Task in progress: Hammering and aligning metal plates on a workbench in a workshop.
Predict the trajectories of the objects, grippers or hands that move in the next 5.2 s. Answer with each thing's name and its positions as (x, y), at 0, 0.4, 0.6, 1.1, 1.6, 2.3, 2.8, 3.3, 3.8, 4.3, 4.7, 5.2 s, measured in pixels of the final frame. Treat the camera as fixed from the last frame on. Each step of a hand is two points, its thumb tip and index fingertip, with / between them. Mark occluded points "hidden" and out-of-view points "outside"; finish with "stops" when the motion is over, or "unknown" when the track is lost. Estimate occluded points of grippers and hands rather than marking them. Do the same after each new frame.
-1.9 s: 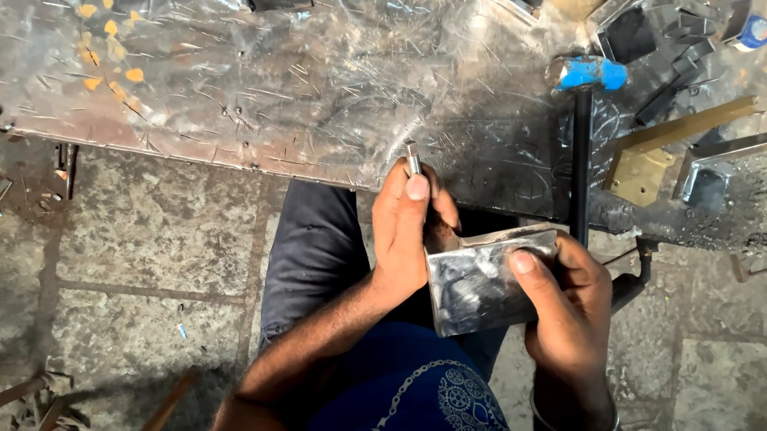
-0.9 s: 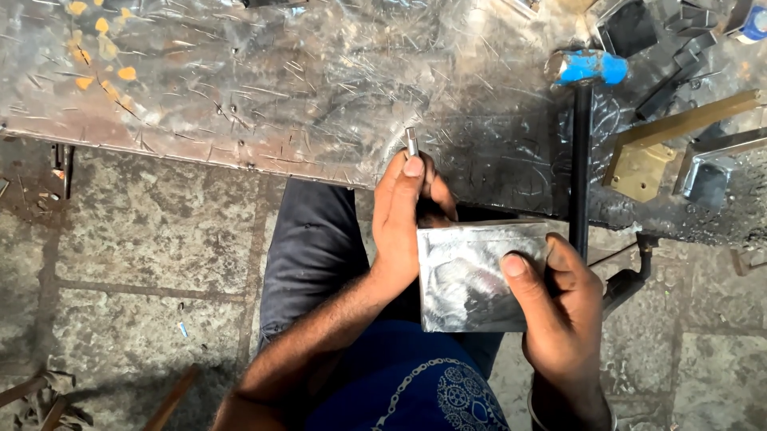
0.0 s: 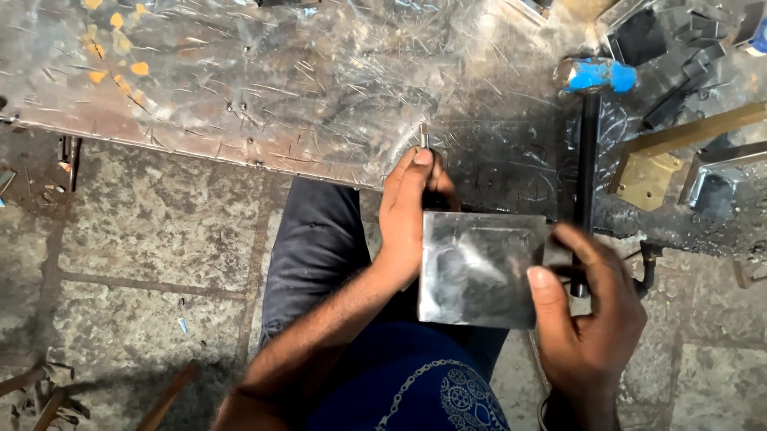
shiny steel plate with square bar: (482, 269) (482, 253) (478, 252) (465, 249) (491, 206) outside outside stops
small metal pin: (423, 136) (417, 134) (415, 133) (409, 133) (407, 120) (404, 106) (404, 119) hidden hidden hidden hidden hidden
left hand: (423, 155)/(434, 185) (417, 152)/(432, 179) (414, 152)/(430, 178) (404, 151)/(413, 172) (435, 170)/(447, 164) (410, 121)/(397, 127) (408, 129)/(395, 135) (348, 99)/(351, 107) outside outside outside outside
right hand: (527, 270)/(550, 235) (440, 296)/(480, 219) (437, 295)/(469, 222) (540, 265)/(540, 225) (459, 266)/(464, 246) (737, 31)/(730, 49) (740, 20)/(728, 30) (588, 159)/(617, 150) (558, 165)/(590, 161) (554, 177)/(591, 166) (549, 177)/(583, 165) (553, 183)/(580, 182)

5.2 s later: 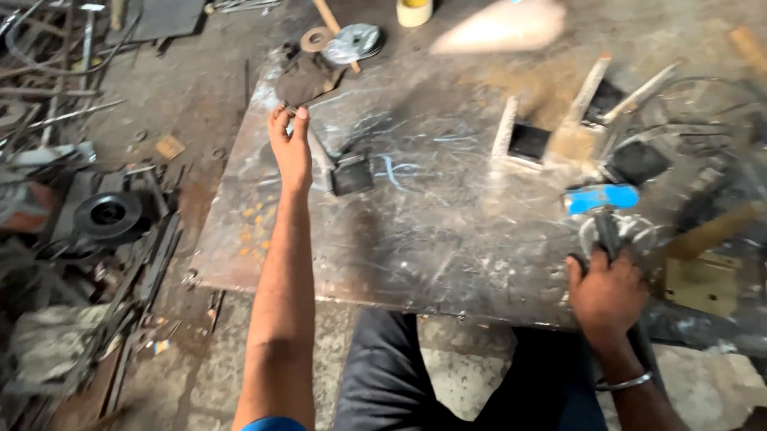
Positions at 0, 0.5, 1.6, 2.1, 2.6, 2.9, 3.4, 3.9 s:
dark steel plate with square bar: (345, 175) (360, 196) (484, 221) (450, 235) (443, 231) stops
small metal pin: hidden hidden (437, 175) (427, 169) (392, 228) (422, 259) (427, 258) (430, 260)
left hand: (293, 110)/(293, 117) (311, 118)/(319, 127) (445, 183)/(447, 199) (429, 178)/(428, 195) (401, 239)/(407, 249) (431, 263)/(434, 273) (437, 263)/(434, 267) (438, 267)/(435, 267)
right hand: (570, 261)/(600, 256) (566, 257)/(591, 252) (556, 254)/(581, 250) (556, 257)/(580, 254) (561, 261)/(581, 258) stops

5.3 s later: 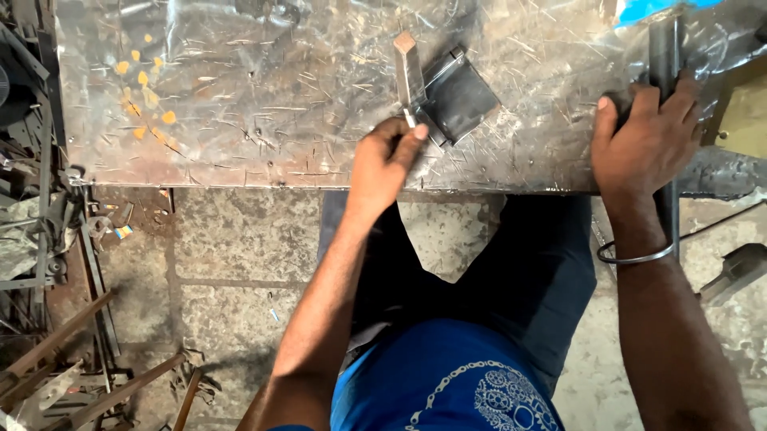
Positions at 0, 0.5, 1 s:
small metal pin: (410, 119) (382, 120) (387, 125)
left hand: (421, 131)/(411, 144) (395, 131)/(370, 126) outside/(416, 426)

